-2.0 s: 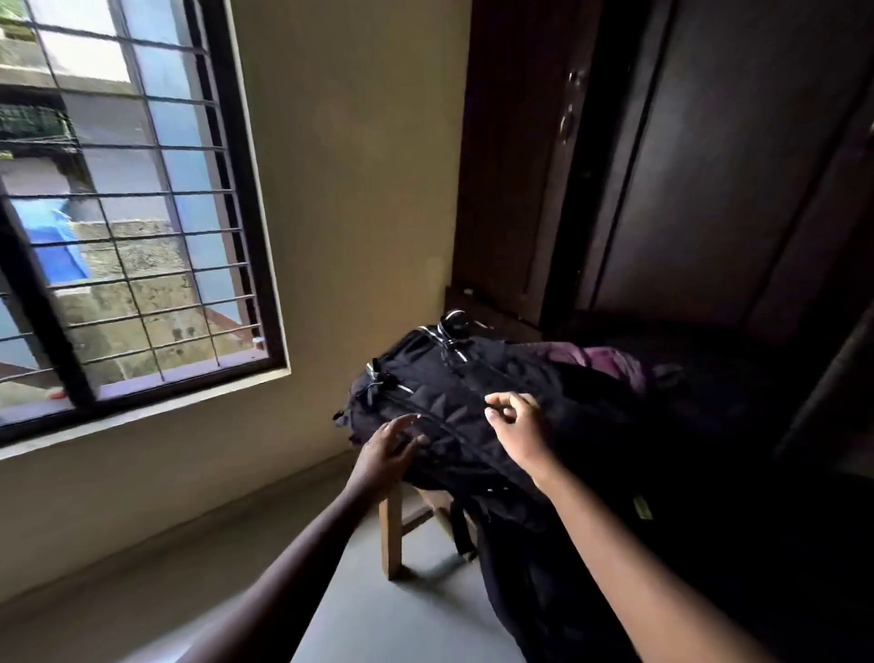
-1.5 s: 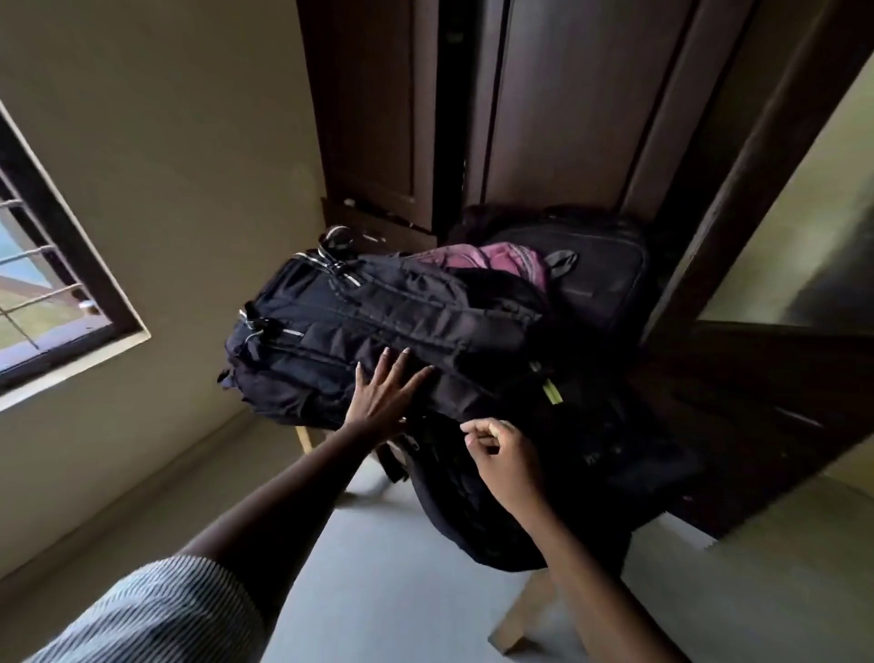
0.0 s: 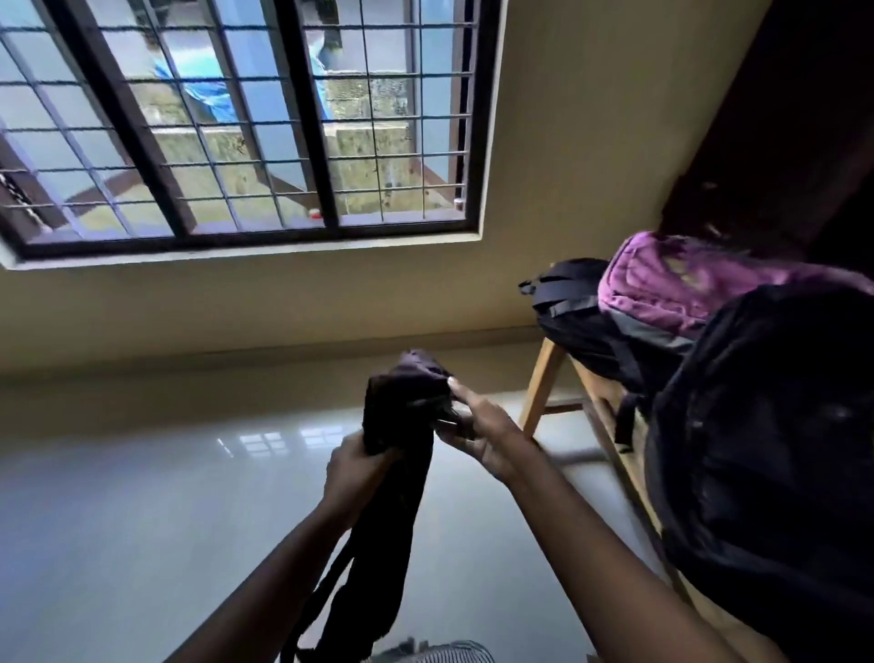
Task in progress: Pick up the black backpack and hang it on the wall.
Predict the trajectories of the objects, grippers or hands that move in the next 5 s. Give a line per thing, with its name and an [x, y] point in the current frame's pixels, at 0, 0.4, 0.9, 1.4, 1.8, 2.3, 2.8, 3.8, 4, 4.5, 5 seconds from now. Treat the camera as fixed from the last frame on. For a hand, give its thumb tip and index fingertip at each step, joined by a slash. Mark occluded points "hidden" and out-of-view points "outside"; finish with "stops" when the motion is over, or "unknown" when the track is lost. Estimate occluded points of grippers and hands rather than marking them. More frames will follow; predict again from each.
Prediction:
black backpack with white lettering: [385, 499] [512, 492] [532, 523] [481, 625] [296, 598] [16, 557] outside outside outside outside outside
black backpack with green zipper: [778, 451] [778, 451] [838, 479] [649, 522] [348, 534] [69, 465] outside outside outside outside outside
left hand: [408, 446]/[403, 441] [507, 406]/[506, 410] [534, 449]/[532, 459] [437, 493]/[437, 499] [213, 548]/[222, 557] outside outside outside outside outside outside
right hand: [453, 385]/[445, 393] [644, 438]/[718, 413] [676, 493]/[673, 453] [515, 554]/[470, 500] [332, 490]/[295, 483] [123, 457]/[66, 471] outside outside outside outside outside

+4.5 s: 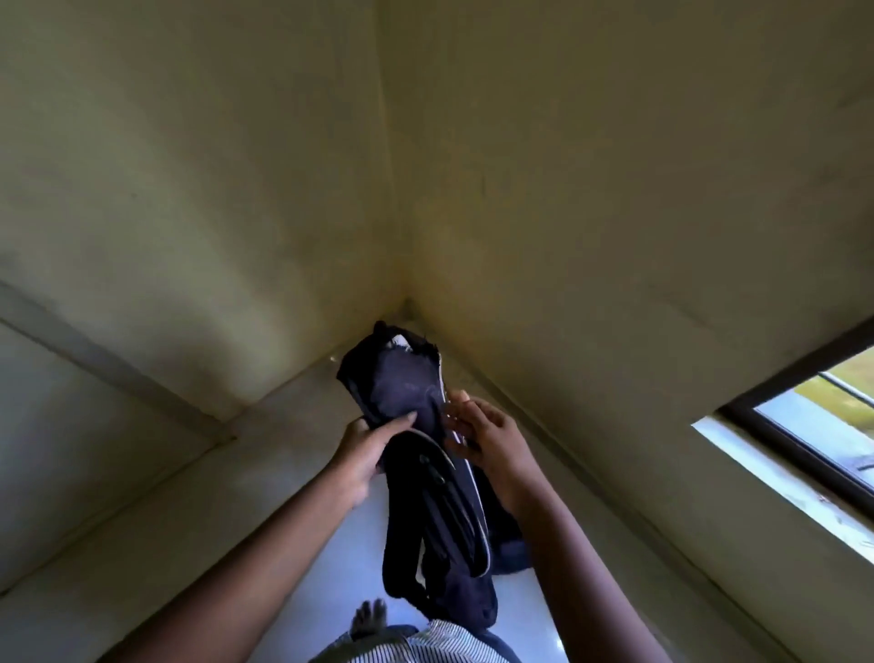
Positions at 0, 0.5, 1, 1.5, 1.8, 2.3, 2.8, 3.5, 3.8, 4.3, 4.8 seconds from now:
black backpack with white lettering: [430, 478] [313, 464] [239, 491] [238, 567] [241, 574] [235, 340] [246, 72] outside outside outside outside
left hand: [416, 416]/[412, 417] [313, 431]/[317, 423] [227, 458]/[195, 464] [199, 477]/[228, 434] [210, 446]/[257, 387] [206, 159]/[194, 176] outside outside outside outside outside
right hand: [454, 400]/[443, 408] [384, 388]/[369, 394] [298, 375]/[283, 423] [245, 457]/[232, 478] [154, 456]/[156, 481] [225, 156]/[247, 181] outside outside outside outside outside

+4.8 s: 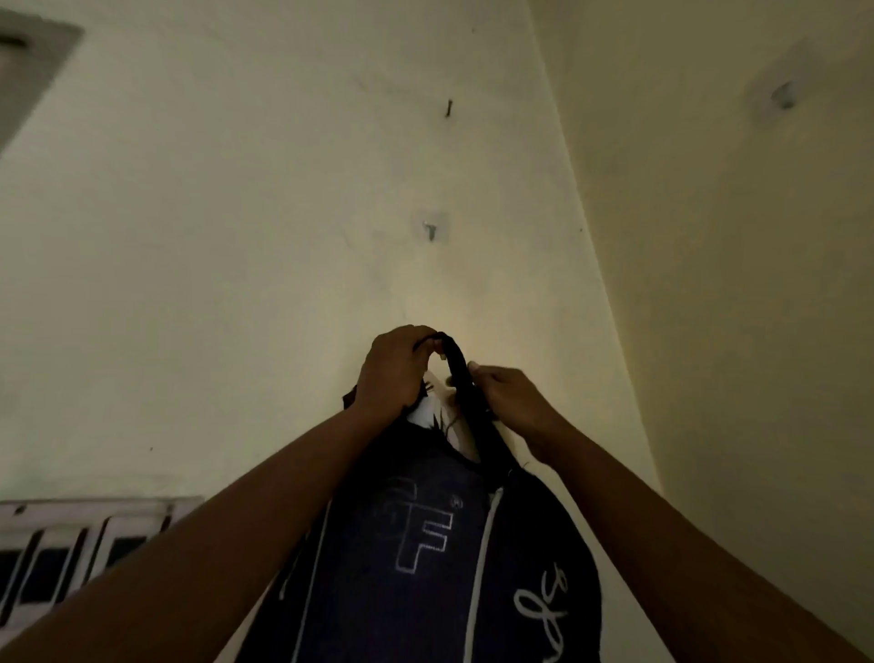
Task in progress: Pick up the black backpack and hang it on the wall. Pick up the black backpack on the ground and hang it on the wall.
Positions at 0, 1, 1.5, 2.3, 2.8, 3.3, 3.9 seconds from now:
black backpack with white lettering: [437, 574] [434, 376] [435, 414] [311, 542] stops
left hand: [428, 336]/[442, 352] [408, 225]/[391, 230] [445, 230]/[416, 266] [290, 533]/[366, 496] unknown
right hand: [466, 365]/[449, 393] [443, 221]/[453, 234] [455, 238]/[456, 262] [601, 544]/[610, 539] unknown

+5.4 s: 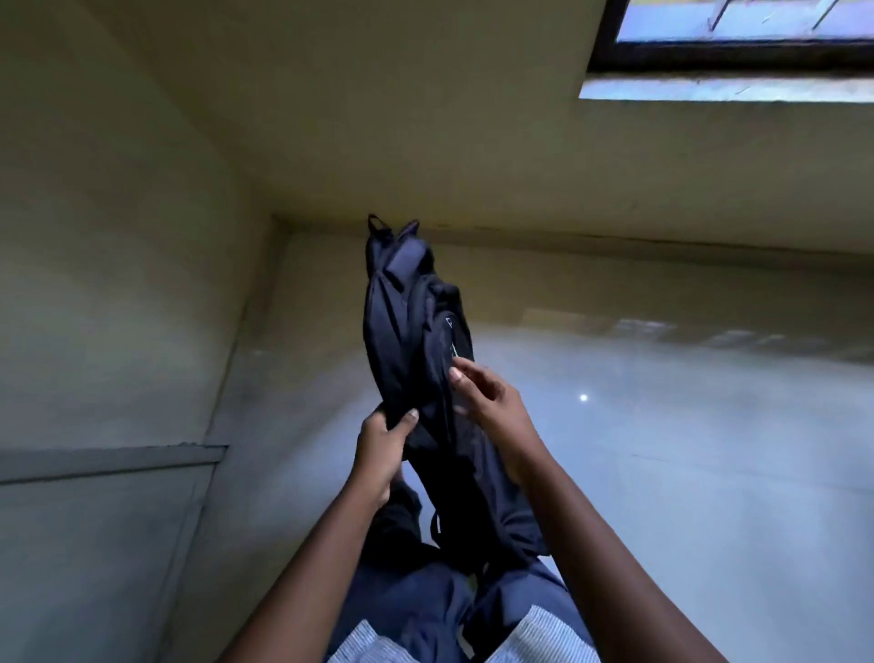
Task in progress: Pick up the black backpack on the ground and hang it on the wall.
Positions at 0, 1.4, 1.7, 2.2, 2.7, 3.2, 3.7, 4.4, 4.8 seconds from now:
black backpack with green zipper: [434, 390] [411, 485] [390, 496] [388, 458] [401, 195] outside hidden hidden hidden
left hand: [416, 411]/[418, 401] [363, 419]/[367, 385] [343, 450]/[353, 408] [357, 373]/[338, 311] outside unknown
right hand: [447, 379]/[447, 364] [476, 355]/[473, 333] [445, 334]/[452, 299] [374, 343]/[402, 367] outside unknown

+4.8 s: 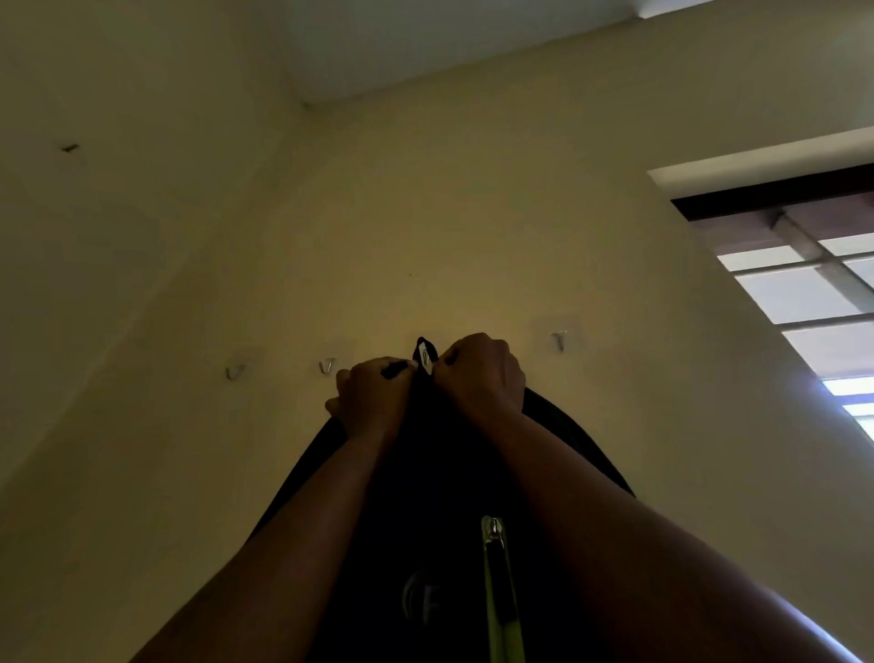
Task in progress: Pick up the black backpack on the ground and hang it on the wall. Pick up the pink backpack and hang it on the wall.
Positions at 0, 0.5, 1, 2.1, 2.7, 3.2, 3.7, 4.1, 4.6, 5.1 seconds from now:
black backpack with green zipper: [444, 547] [429, 562] [437, 652] hidden hidden hidden hidden hidden hidden hidden
left hand: [409, 358]/[412, 362] [422, 379]/[407, 393] [416, 392]/[398, 378] unknown
right hand: [442, 362]/[443, 376] [431, 371]/[455, 378] [459, 389]/[448, 382] unknown

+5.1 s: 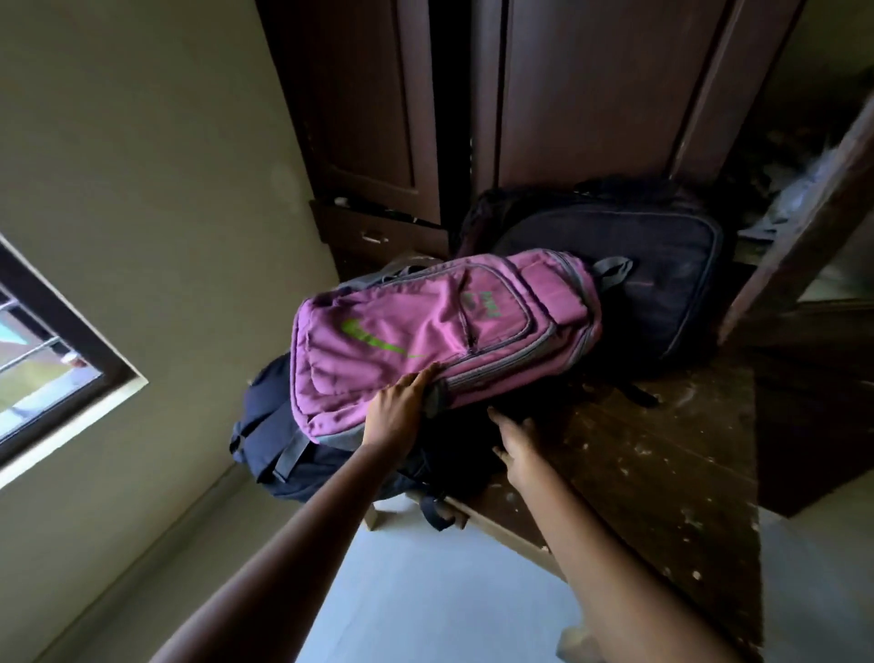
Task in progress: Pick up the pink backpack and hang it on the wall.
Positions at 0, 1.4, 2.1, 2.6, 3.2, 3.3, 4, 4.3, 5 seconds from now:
plain black backpack: [362, 451] outside hidden hidden hidden hidden hidden hidden hidden

